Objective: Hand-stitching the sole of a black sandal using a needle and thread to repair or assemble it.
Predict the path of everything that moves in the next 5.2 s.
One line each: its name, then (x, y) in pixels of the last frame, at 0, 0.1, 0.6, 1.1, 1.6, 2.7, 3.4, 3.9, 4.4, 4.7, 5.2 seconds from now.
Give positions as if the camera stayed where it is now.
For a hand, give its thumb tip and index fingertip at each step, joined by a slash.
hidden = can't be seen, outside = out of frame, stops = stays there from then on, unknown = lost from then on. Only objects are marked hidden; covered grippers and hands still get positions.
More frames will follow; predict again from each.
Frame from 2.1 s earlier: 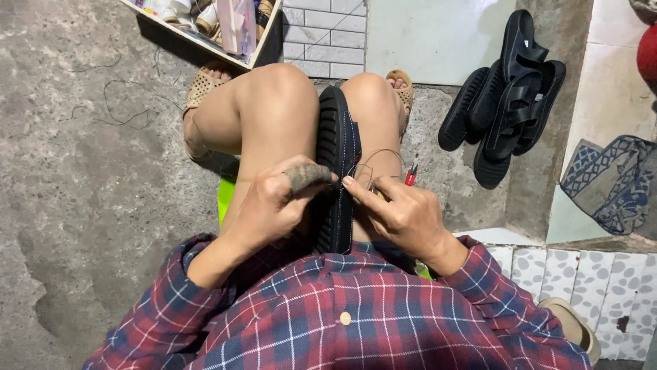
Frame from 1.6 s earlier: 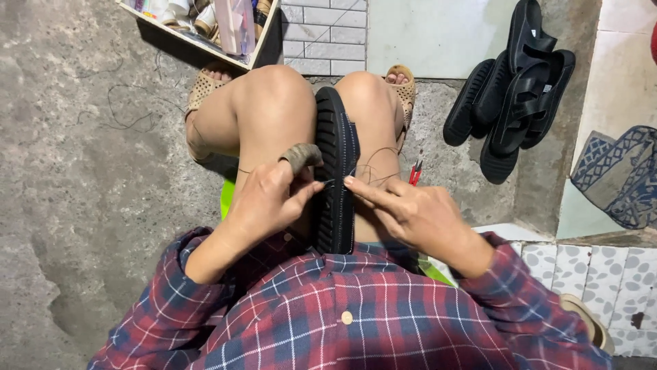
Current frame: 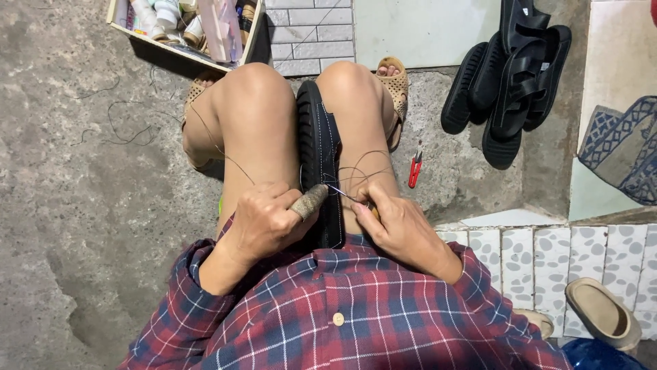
wooden-handled stitching awl: (364, 206) (364, 206) (427, 228) (412, 200) (363, 176) hidden hidden (357, 171) (360, 172) (359, 171) (370, 194)
long dark thread: (361, 168) (361, 168) (368, 199) (354, 182) (328, 180) (367, 153) (367, 153) (367, 153) (364, 153) (370, 155) (360, 164)
left hand: (318, 204)/(298, 214) (318, 205)/(298, 215) (313, 204)/(309, 204) (295, 202)/(254, 213) (277, 66)/(296, 100) (309, 187)/(298, 112) (322, 190)/(283, 158) (305, 177)/(299, 131) (303, 182)/(307, 181) (310, 183)/(305, 169) (290, 157)/(268, 167)
right hand: (358, 207)/(360, 203) (359, 207)/(360, 203) (439, 235)/(433, 239) (388, 205)/(394, 180) (342, 196)/(343, 195) (369, 190)/(334, 165) (359, 187)/(329, 166) (349, 184)/(328, 167) (355, 184)/(329, 171) (357, 183)/(329, 169) (390, 205)/(360, 186)

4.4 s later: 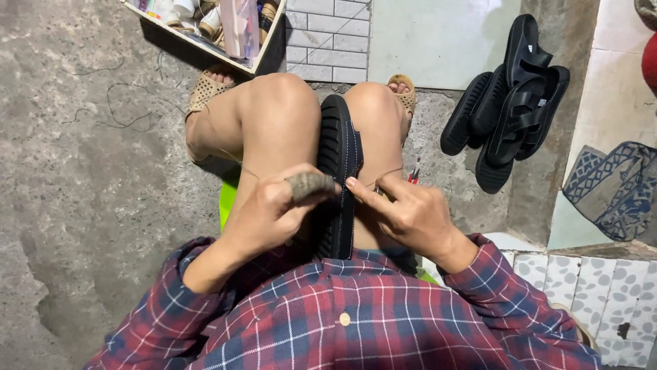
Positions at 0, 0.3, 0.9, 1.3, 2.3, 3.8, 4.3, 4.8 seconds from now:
wooden-handled stitching awl: (379, 190) (379, 189) (387, 213) (392, 206) (629, 260) hidden hidden hidden
long dark thread: (386, 173) (387, 173) (376, 182) (381, 176) (363, 190) (375, 177) (225, 129) (225, 129)
left hand: (327, 196)/(330, 196) (328, 195)/(323, 181) (309, 166)/(287, 175) (358, 196)/(333, 214) (306, 204)/(260, 216) (233, 54)/(209, 64) (335, 206)/(291, 181) (338, 207)/(300, 171)
right hand: (372, 201)/(349, 186) (375, 201)/(349, 184) (405, 226)/(378, 204) (398, 218)/(385, 204) (627, 261)/(647, 254) (553, 113)/(558, 90) (380, 200)/(352, 174) (381, 202)/(352, 176)

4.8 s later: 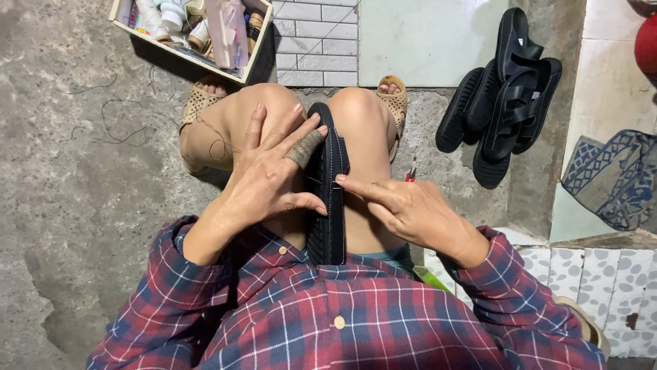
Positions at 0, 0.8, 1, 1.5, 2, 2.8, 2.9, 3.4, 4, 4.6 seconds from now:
wooden-handled stitching awl: hidden hidden hidden (365, 189) (368, 194) (372, 201) (361, 204) (364, 218) (371, 197) (367, 168)
long dark thread: (218, 144) (218, 144) (314, 189) (359, 182) (356, 182) (366, 181) (366, 180) (373, 186) (338, 187) (355, 140)
left hand: (328, 211)/(290, 178) (332, 208)/(297, 171) (307, 198)/(295, 194) (312, 187)/(300, 188) (320, 183)/(293, 189) (338, 199)/(315, 211) (328, 205)/(319, 208) (320, 210)/(317, 208) (296, 173)/(318, 169) (330, 8)/(325, 52)
right hand: (372, 204)/(342, 180) (352, 198)/(334, 180) (354, 199)/(332, 184) (360, 199)/(336, 185) (398, 205)/(369, 181) (378, 214)/(373, 211) (369, 214)/(365, 214) (376, 224)/(366, 227) (358, 202)/(352, 184) (340, 191)/(343, 192)

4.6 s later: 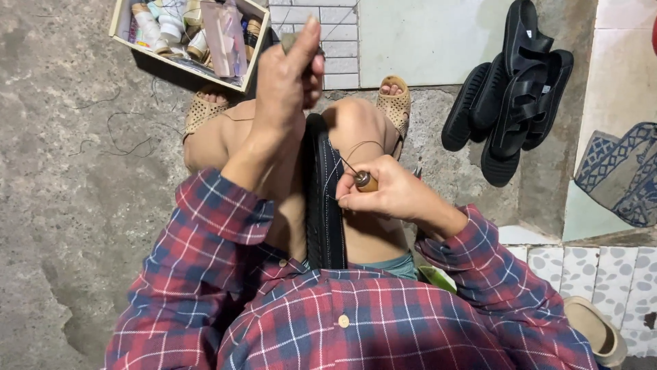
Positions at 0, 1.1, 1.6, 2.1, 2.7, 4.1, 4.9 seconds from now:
black sandal with white stitching: (325, 191) (324, 197) (322, 195) (316, 192) (319, 204) (327, 180) (326, 195)
wooden-handled stitching awl: (363, 180) hidden hidden hidden hidden (379, 207) (377, 207)
long dark thread: (351, 151) (207, 139) (207, 139) (207, 139) (227, 209) (365, 194) (365, 199)
left hand: (316, 26)/(314, 69) (322, 216)/(278, 191) (328, 213)/(283, 186) (329, 208)/(286, 182) (306, 240)/(306, 238) (339, 201)/(318, 212) (314, 221)/(317, 205)
right hand: (337, 203)/(340, 204) (368, 209)/(338, 185) (369, 212)/(336, 185) (351, 198)/(329, 182) (354, 204)/(330, 191) (385, 219)/(369, 208) (404, 241)/(388, 246)

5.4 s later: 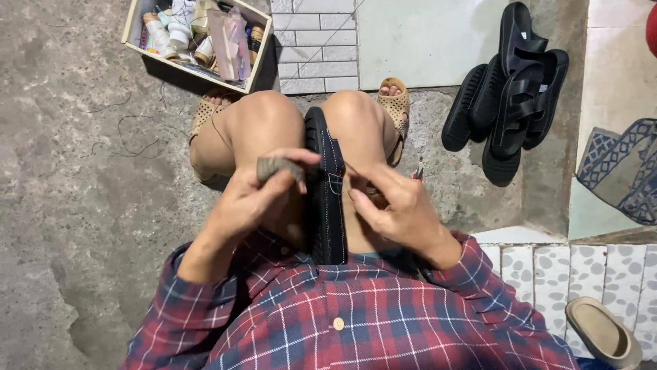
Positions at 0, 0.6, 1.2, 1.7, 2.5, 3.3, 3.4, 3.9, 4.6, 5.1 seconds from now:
black sandal with white stitching: (325, 186) (322, 174) (322, 178) (322, 180) (316, 172) (315, 179) (316, 180) (324, 183) (322, 161) (323, 174)
wooden-handled stitching awl: (370, 188) (364, 159) hidden hidden hidden (358, 176) (360, 175) (365, 178) (372, 183) (354, 189)
long dark thread: (336, 182) (330, 172) (271, 138) (209, 119) (209, 119) (220, 181) (225, 181) (349, 174) (353, 174) (361, 171)
left hand: (292, 173)/(309, 174) outside/(320, 46) (217, 73)/(195, 73) (317, 197)/(279, 170) (328, 192)/(284, 160) (299, 211)/(304, 212) (303, 182)/(299, 186) (309, 177)/(288, 185) (337, 177)/(315, 196) (320, 193)/(300, 205)
right hand: (353, 193)/(359, 180) (340, 181)/(342, 181) (366, 183)/(343, 158) (366, 184)/(333, 161) (356, 187)/(330, 164) (349, 186)/(328, 173) (353, 185)/(331, 173) (394, 186)/(361, 166) (380, 195)/(366, 185) (356, 195)/(362, 201)

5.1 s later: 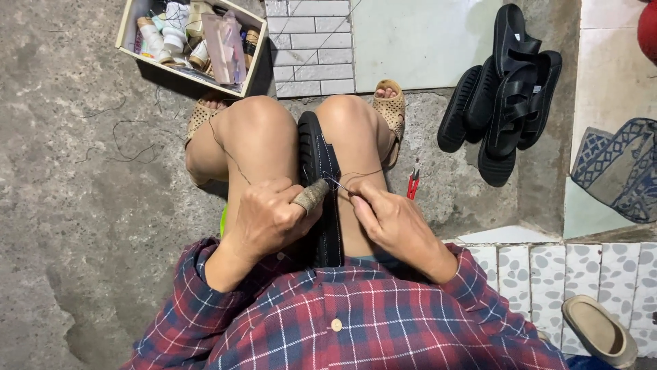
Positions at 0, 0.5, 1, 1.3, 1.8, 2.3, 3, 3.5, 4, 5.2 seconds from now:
black sandal with white stitching: (320, 179) (321, 189) (323, 187) (320, 181) (318, 188) (308, 192) (309, 201) (319, 194) (316, 185) (321, 195)
wooden-handled stitching awl: (351, 193) (521, 193) (363, 187) (355, 157) (349, 156) (330, 145) (338, 167) (351, 198) hidden hidden
long dark thread: (357, 175) (343, 175) (348, 132) (341, 119) (328, 123) (254, 170) (222, 211) (231, 213) (354, 220) (363, 189)
left hand: (317, 197)/(297, 210) (287, 203)/(262, 215) (295, 70)/(307, 108) (298, 11)/(301, 53) (212, 78)/(227, 101) (175, 188)/(189, 193) (302, 240)/(260, 184) (334, 234)/(307, 229) (333, 230)/(301, 231) (329, 232)/(318, 166)
right hand: (353, 199)/(359, 205) (536, 182)/(523, 157) (347, 195)/(342, 195) (332, 174)/(332, 175) (330, 161)/(323, 145) (303, 164)/(307, 147) (307, 182)/(313, 165) (323, 204)/(328, 192) (472, 219)/(467, 189) (362, 219)/(332, 198)

